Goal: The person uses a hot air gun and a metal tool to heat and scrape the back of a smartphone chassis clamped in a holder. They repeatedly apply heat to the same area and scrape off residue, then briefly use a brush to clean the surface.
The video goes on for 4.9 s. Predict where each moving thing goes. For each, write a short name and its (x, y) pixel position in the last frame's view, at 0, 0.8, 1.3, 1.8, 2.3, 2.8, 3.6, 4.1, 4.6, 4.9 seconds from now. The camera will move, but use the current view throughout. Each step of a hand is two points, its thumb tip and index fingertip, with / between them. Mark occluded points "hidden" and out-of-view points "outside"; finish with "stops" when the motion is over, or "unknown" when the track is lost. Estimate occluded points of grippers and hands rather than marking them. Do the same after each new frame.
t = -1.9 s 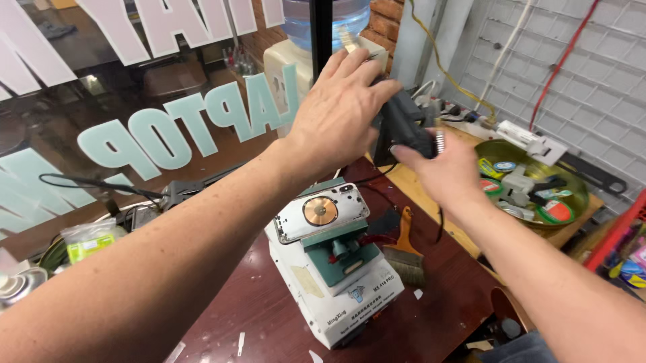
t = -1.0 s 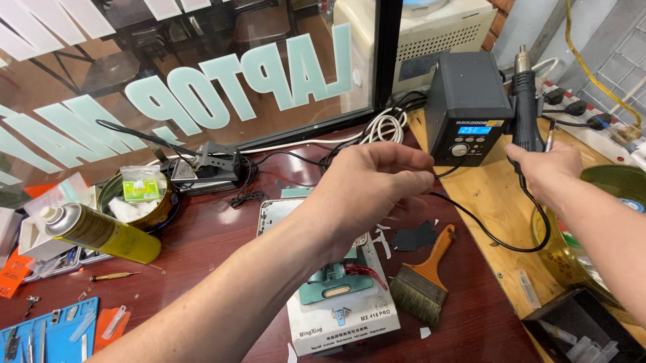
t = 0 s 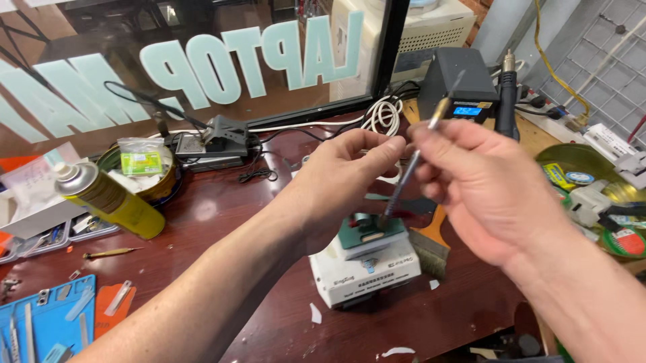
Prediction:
ribbed metal craft knife handle: (406, 176) (169, 258) (142, 268) (113, 279) (79, 291) (53, 280) (52, 289) (52, 274) (60, 280) (67, 290)
long steel tweezers: (29, 331) (29, 331) (29, 331) (0, 329) (109, 287) (134, 235) (91, 246) (91, 233) (95, 236) (107, 244)
brass knife collet: (440, 111) (163, 231) (139, 243) (113, 256) (86, 271) (52, 262) (48, 282) (46, 268) (59, 271) (67, 281)
worn scraper blade: (457, 82) (175, 211) (152, 223) (127, 237) (100, 251) (79, 232) (95, 257) (98, 237) (104, 238) (113, 246)
left hand: (395, 142)/(404, 154) (164, 248)/(174, 264) (27, 345)/(22, 353) (28, 339)/(29, 343) (112, 296)/(104, 314) (51, 280)/(93, 283) (50, 286)/(60, 292) (56, 278)/(55, 297) (53, 287)/(60, 303) (60, 294)/(64, 308)
right hand: (428, 134)/(417, 137) (158, 239)/(172, 264) (145, 283)/(150, 287) (134, 270)/(136, 256) (126, 290)/(98, 277) (145, 263)/(147, 261) (101, 265)/(110, 283) (103, 250)/(116, 271) (104, 256)/(114, 272) (115, 263)/(126, 280)

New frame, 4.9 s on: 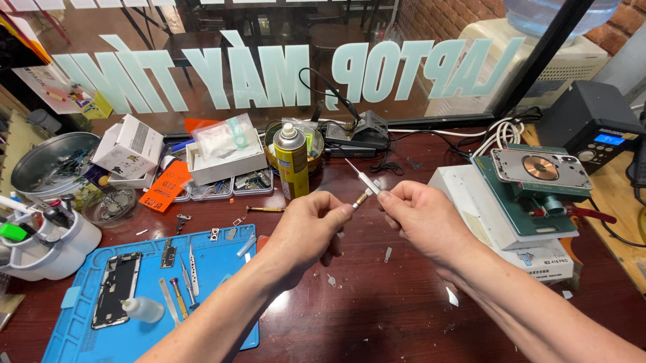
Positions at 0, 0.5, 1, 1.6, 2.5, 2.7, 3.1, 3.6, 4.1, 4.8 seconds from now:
ribbed metal craft knife handle: (352, 209) (362, 214) (359, 216) (363, 210) (326, 199) (343, 197) (339, 207) (313, 230) (306, 254) (355, 224)
long steel tweezers: (368, 183) (378, 190) (380, 186) (385, 184) (402, 177) (381, 185) (395, 182) (397, 221) (377, 242) (394, 206)
brass knife collet: (360, 200) (372, 206) (375, 201) (377, 198) (391, 187) (380, 195) (386, 193) (374, 247) (374, 247) (380, 208)
worn scraper blade: (374, 185) (379, 198) (381, 194) (384, 193) (404, 182) (389, 190) (398, 185) (382, 244) (381, 230) (380, 200)
left hand: (349, 210)/(344, 223) (357, 212)/(356, 222) (370, 219)/(358, 221) (361, 214)/(362, 225) (354, 197)/(353, 216) (375, 202)/(369, 209) (363, 205)/(364, 222) (344, 219)/(338, 224) (328, 232)/(325, 231) (377, 218)/(375, 227)
right hand: (380, 196)/(383, 212) (392, 203)/(395, 219) (395, 199)/(397, 214) (396, 196)/(398, 212) (410, 190)/(409, 203) (394, 201)/(396, 216) (408, 197)/(409, 211) (404, 229)/(407, 241) (382, 259)/(382, 249) (379, 210)/(383, 216)

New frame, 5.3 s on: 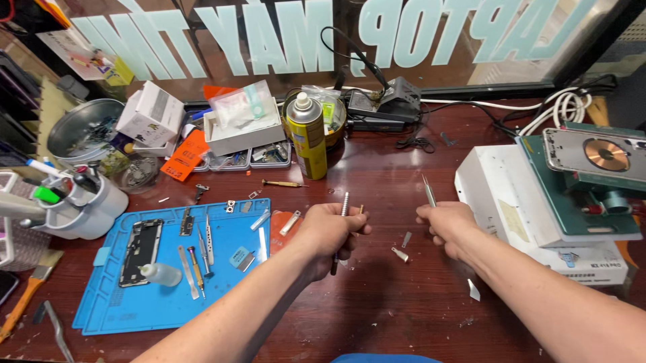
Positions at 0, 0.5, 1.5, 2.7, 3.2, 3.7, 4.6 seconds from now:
ribbed metal craft knife handle: (340, 230) (326, 235) (337, 221) (341, 230) (266, 221) (307, 209) (343, 187)
long steel tweezers: (430, 196) (394, 259) (391, 259) (391, 259) (380, 223) (399, 257) (399, 257)
brass knife collet: (361, 210) (342, 208) (348, 201) (366, 208) (365, 251) (354, 243) (354, 243)
clear plastic blade case: (290, 223) (290, 223) (290, 223) (290, 223) (290, 223) (328, 205) (379, 166)
left hand: (365, 216)/(364, 220) (345, 212)/(350, 217) (353, 204)/(358, 194) (364, 209)/(365, 206) (279, 234)/(272, 229) (323, 214)/(321, 214) (375, 176)/(383, 172)
right hand: (420, 211)/(419, 219) (394, 279)/(408, 271) (384, 175)/(377, 171) (377, 206)/(373, 209) (370, 248)/(372, 249) (360, 196)/(355, 182) (418, 138)/(409, 138)

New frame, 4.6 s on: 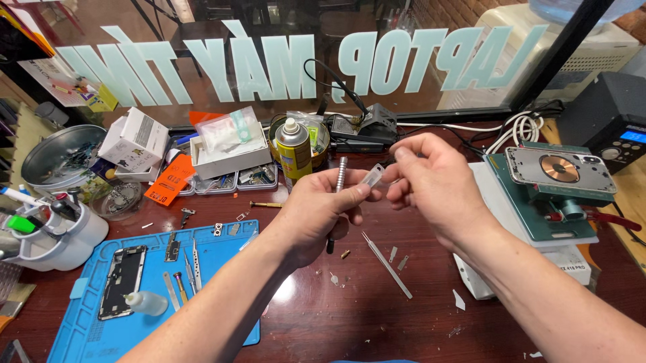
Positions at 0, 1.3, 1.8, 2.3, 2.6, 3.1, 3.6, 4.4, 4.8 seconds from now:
ribbed metal craft knife handle: (337, 200) (360, 197) (356, 184) (341, 196) (340, 202) (342, 209) (327, 219) (279, 219) (273, 231)
clear plastic blade case: (370, 178) (373, 206) (379, 196) (374, 188) (371, 193) (369, 200) (348, 200) (292, 204) (284, 217)
dark scraper blade: hidden hidden hidden hidden (373, 185) (379, 181) (374, 167) (339, 190) (337, 191)
left hand: (366, 189)/(372, 185) (369, 213)/(368, 200) (372, 202)/(368, 197) (368, 194)/(367, 194) (371, 197)/(372, 194) (370, 201)/(371, 197) (348, 201)/(351, 193) (294, 194)/(298, 190) (286, 206)/(291, 205)
right hand: (401, 154)/(393, 154) (382, 208)/(373, 207) (391, 192)/(382, 189) (386, 173)/(382, 160) (384, 183)/(374, 163) (389, 165)/(381, 151) (386, 165)/(376, 161) (343, 195)/(336, 197) (339, 195)/(332, 197)

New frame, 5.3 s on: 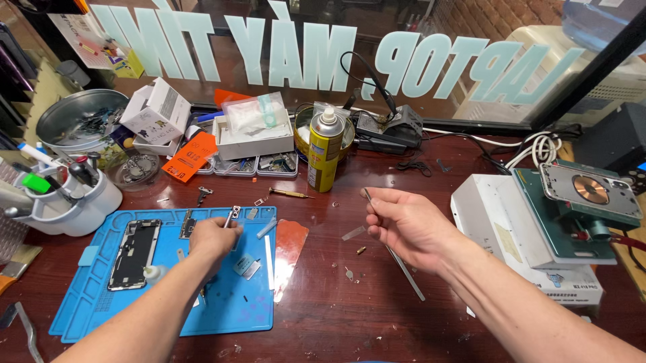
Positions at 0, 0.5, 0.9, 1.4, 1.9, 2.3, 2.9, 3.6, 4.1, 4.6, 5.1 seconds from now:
ribbed metal craft knife handle: (227, 222) (317, 185) (378, 177) (357, 240) (435, 220) (432, 206) (410, 205) (416, 209) (435, 180) (440, 187) (417, 227)
brass knife collet: (360, 250) (360, 250) (360, 250) (403, 230) (475, 196) (479, 164) (459, 168) (461, 163) (464, 159) (461, 173) (458, 176)
clear plastic blade case: (286, 222) (260, 233) (243, 241) stops
dark scraper blade: (367, 196) (403, 172) (437, 154) (495, 209) (507, 172) (496, 145) (467, 153) (472, 154) (486, 139) (482, 152) (471, 156)
left hand: (240, 231)/(234, 230) (317, 191)/(329, 186) (377, 188)/(390, 185) (361, 254)/(358, 243) (463, 202)/(464, 197) (463, 168)/(470, 164) (442, 168)/(449, 171) (449, 168)/(452, 182) (456, 176)/(460, 191) (448, 183)/(453, 202) (449, 185)/(456, 211)
right hand: (372, 198)/(364, 197) (409, 174)/(404, 176) (454, 150)/(443, 151) (500, 211)/(493, 211) (529, 169)/(514, 164) (515, 141)/(501, 138) (485, 151)/(472, 146) (463, 159)/(461, 159) (483, 143)/(479, 140) (475, 158)/(474, 156) (470, 162)/(466, 165)

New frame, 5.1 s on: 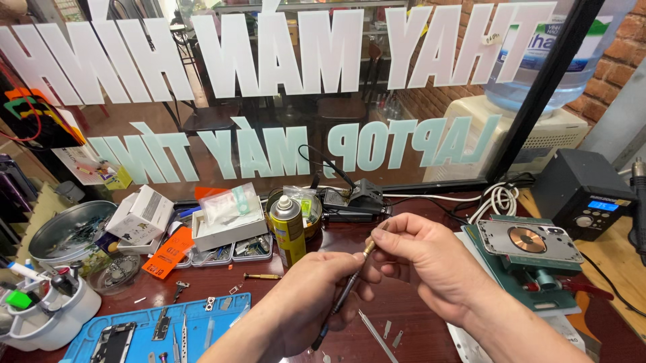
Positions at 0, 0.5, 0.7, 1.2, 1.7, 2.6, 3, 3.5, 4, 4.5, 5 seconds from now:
ribbed metal craft knife handle: (340, 300) (354, 273) (353, 272) (358, 268) (350, 270) (347, 274) (349, 282) (349, 284) (344, 286) (350, 285) (351, 285)
brass knife collet: (369, 247) (368, 254) (366, 254) (371, 258) (367, 265) (365, 269) (365, 277) stops
dark scraper blade: (383, 227) (383, 234) (382, 239) (380, 250) (379, 261) (384, 263) (379, 274) hidden hidden hidden hidden
left hand: (363, 257)/(373, 280) (365, 264)/(359, 276) (367, 268)/(358, 275) (367, 265)/(359, 264) (362, 275)/(355, 271) (361, 279)/(356, 273) (360, 284)/(355, 278) (360, 289)/(353, 280) stops
right hand: (381, 233)/(381, 235) (376, 236)/(385, 241) (375, 235)/(385, 242) (378, 244)/(385, 248) (385, 257)/(389, 268) (384, 269)/(385, 268) (385, 279)/(383, 275) (380, 282)/(380, 283) (377, 284)/(377, 292) (379, 281)/(378, 276) (385, 280)/(386, 277)

